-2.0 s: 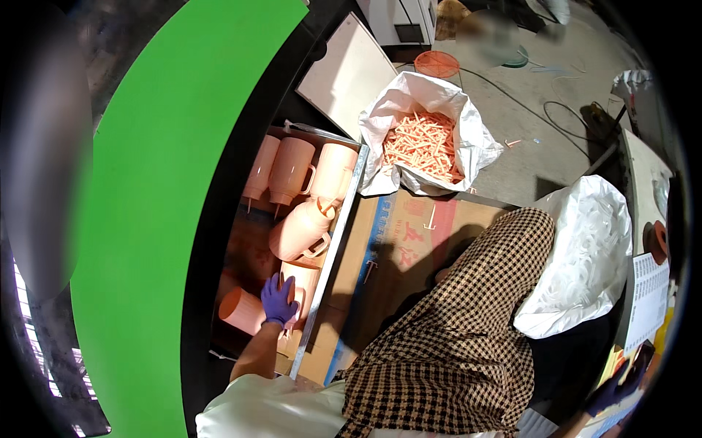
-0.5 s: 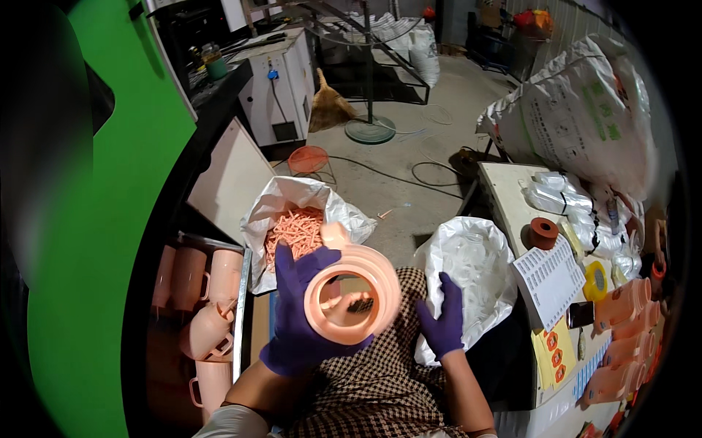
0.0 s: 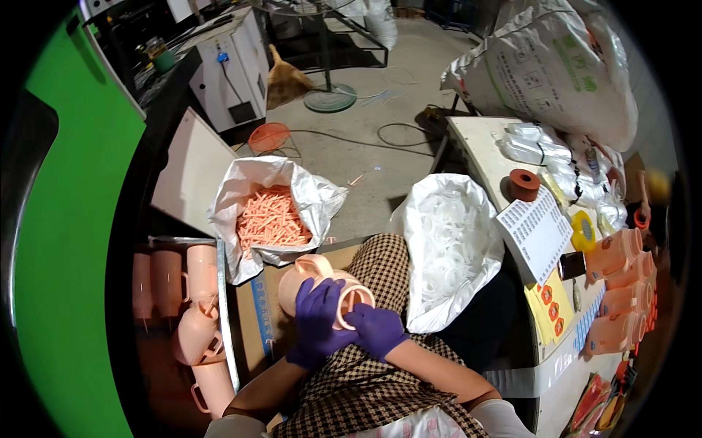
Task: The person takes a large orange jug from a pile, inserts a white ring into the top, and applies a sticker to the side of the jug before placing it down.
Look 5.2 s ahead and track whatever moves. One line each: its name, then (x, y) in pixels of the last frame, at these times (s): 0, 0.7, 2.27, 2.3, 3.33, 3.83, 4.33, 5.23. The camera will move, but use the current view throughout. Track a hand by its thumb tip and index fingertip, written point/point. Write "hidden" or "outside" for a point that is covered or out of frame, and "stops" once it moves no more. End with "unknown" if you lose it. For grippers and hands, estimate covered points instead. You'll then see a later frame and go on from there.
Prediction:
orange plastic jug: (320, 291) (263, 226) (332, 289) (333, 289) (389, 265) (418, 302) (438, 303) (429, 305)
left hand: (359, 325)/(342, 286) (278, 252)/(216, 209) (344, 309)/(324, 265) (344, 309)/(325, 265) (375, 343)/(391, 315) (383, 358)/(396, 355) (409, 338)/(421, 351) (397, 355)/(419, 372)
right hand: (348, 334)/(345, 321) (448, 234)/(446, 220) (359, 326)/(350, 308) (352, 325)/(341, 310) (508, 337)/(517, 324) (534, 375)/(546, 368) (549, 366)/(555, 366) (523, 312)/(523, 312)

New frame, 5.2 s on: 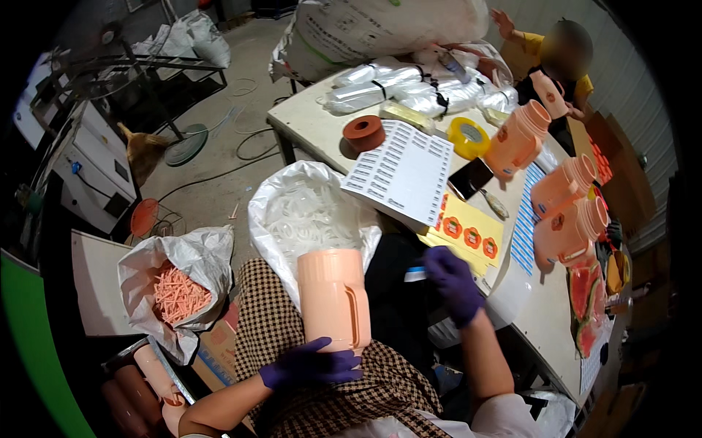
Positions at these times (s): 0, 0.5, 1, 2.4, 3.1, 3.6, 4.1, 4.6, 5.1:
orange plastic jug: (333, 303) (336, 304) (295, 305) (328, 329) (323, 331) (314, 325) (341, 321) (343, 311) (343, 311)
small knife with wrapped handle: (495, 204) (495, 204) (495, 204) (495, 204) (495, 204) (495, 204) (498, 201) (434, 217) (426, 216)
small blue sticker: (415, 274) (349, 263) (361, 269) hidden hidden hidden hidden hidden hidden
orange flower sticker: (452, 227) (452, 227) (452, 227) (478, 237) (338, 338) (344, 327) (367, 329) hidden hidden
left hand: (333, 363)/(361, 369) (330, 355)/(357, 363) (229, 326)/(221, 300) (308, 263)/(311, 260) (320, 264)/(312, 272) (306, 269)/(293, 270) (338, 260)/(319, 263) (382, 209)/(405, 194) (387, 202)/(406, 184)
right hand: (430, 262)/(430, 263) (349, 258)/(357, 259) (353, 283)/(345, 279) (501, 229)/(496, 227) (344, 335)/(347, 291) (457, 277)/(468, 256) (497, 212)/(501, 196) (428, 229)/(424, 215) (431, 223)/(418, 214)

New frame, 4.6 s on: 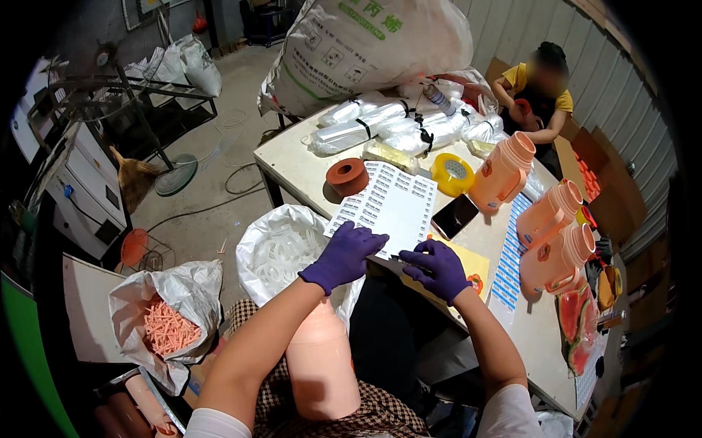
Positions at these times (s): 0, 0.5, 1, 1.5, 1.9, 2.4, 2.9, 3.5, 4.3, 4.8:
orange plastic jug: (321, 359) (321, 359) (321, 359) (325, 358) (312, 370) (311, 372) (309, 373) (306, 389) hidden hidden
small knife with wrapped handle: (415, 261) (407, 260) (397, 253) (394, 278) (347, 352) (340, 351) (338, 354) hidden hidden hidden
small printed label: hidden hidden hidden (370, 280) (328, 354) (329, 350) (329, 351) hidden hidden hidden
left hand: (364, 254)/(386, 240) (368, 247)/(387, 229) (379, 241)/(385, 227) (338, 293)/(343, 280) (317, 309)/(317, 295) (323, 317)/(321, 286) (323, 350)/(323, 289) (268, 342)/(252, 332) (240, 359)/(244, 356) outside
right hand: (409, 273)/(405, 259) (413, 266)/(400, 257) (413, 261)/(391, 256) (409, 290)/(388, 281) (371, 349)/(343, 356) (366, 344)/(335, 354) (364, 346)/(334, 353) (450, 301)/(454, 266) (533, 296)/(543, 285) (444, 277)/(445, 256)

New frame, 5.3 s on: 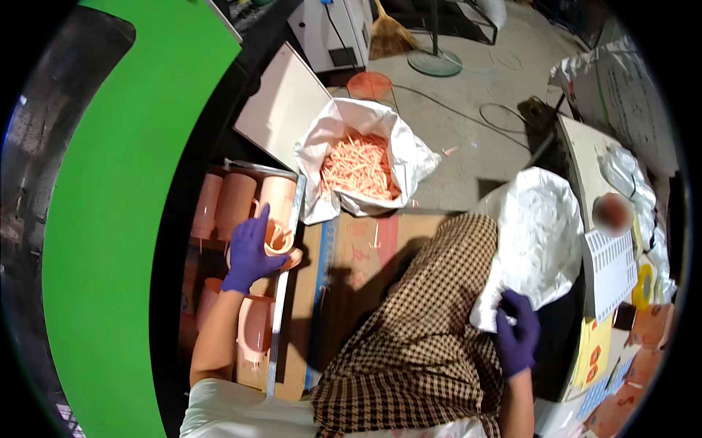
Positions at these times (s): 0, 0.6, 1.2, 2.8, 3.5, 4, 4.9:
orange plastic jug: (267, 245) (408, 272) (418, 251) (430, 256) (412, 249) (447, 259) (494, 298)
left hand: (291, 255)/(272, 209) (408, 304)/(407, 254) (423, 259)/(414, 231) (425, 273)/(429, 238) (439, 298)/(447, 247) (448, 310)/(471, 270) (435, 340)/(455, 350)
right hand: (488, 322)/(496, 295) (442, 281)/(443, 257) (402, 282)/(399, 250) (441, 305)/(439, 288) (417, 288)/(420, 274) (419, 317)/(415, 301) (581, 394)/(589, 391)

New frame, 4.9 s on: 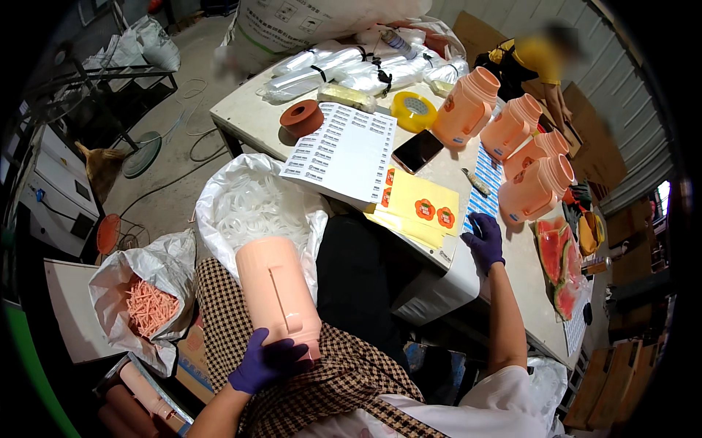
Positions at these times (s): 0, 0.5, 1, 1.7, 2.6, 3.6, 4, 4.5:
orange plastic jug: (278, 298) (287, 299) (288, 300) (211, 307) (275, 323) (278, 324) (282, 322) (271, 324)
orange flower sticker: (424, 208) (424, 208) (424, 208) (424, 208) hidden (327, 315) (293, 335) (302, 322)
left hand: (291, 361)/(306, 354) (302, 366)/(315, 356) (299, 362)/(318, 358) (126, 273)/(127, 255) (222, 264)/(240, 259) (226, 263)/(248, 252) (234, 260)/(256, 252) (237, 263)/(241, 261)
right hand: (468, 228)/(473, 217) (460, 217)/(460, 213) (271, 247)/(274, 246) (422, 205)/(428, 190) (438, 197)/(430, 195) (338, 295)/(335, 292) (294, 326)/(295, 322) (317, 323)/(317, 287)

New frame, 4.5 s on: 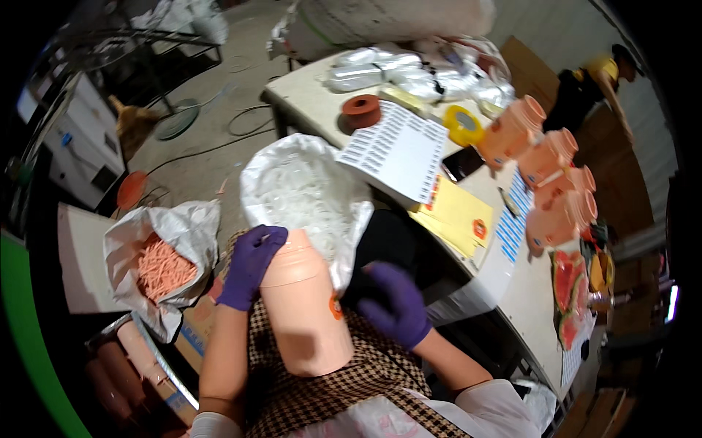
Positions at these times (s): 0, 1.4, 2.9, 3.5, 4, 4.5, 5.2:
orange plastic jug: (304, 304) (322, 307) (308, 306) (461, 302) hidden hidden hidden
orange plastic jug: (143, 354) (143, 354) (143, 354) (143, 354) (143, 354) (149, 349) (215, 351)
small knife with wrapped handle: (509, 203) (423, 137) (447, 241) (487, 217) stops
left hand: (284, 237)/(287, 237) (383, 204)/(388, 171) (291, 284)/(278, 240) (422, 288)/(424, 240) (197, 302)/(196, 295) (157, 369)/(161, 361) (222, 369)/(199, 340)
right hand: (356, 309)/(364, 274) (414, 138)/(415, 136) (432, 254)/(430, 229) (481, 314)/(497, 290) unknown

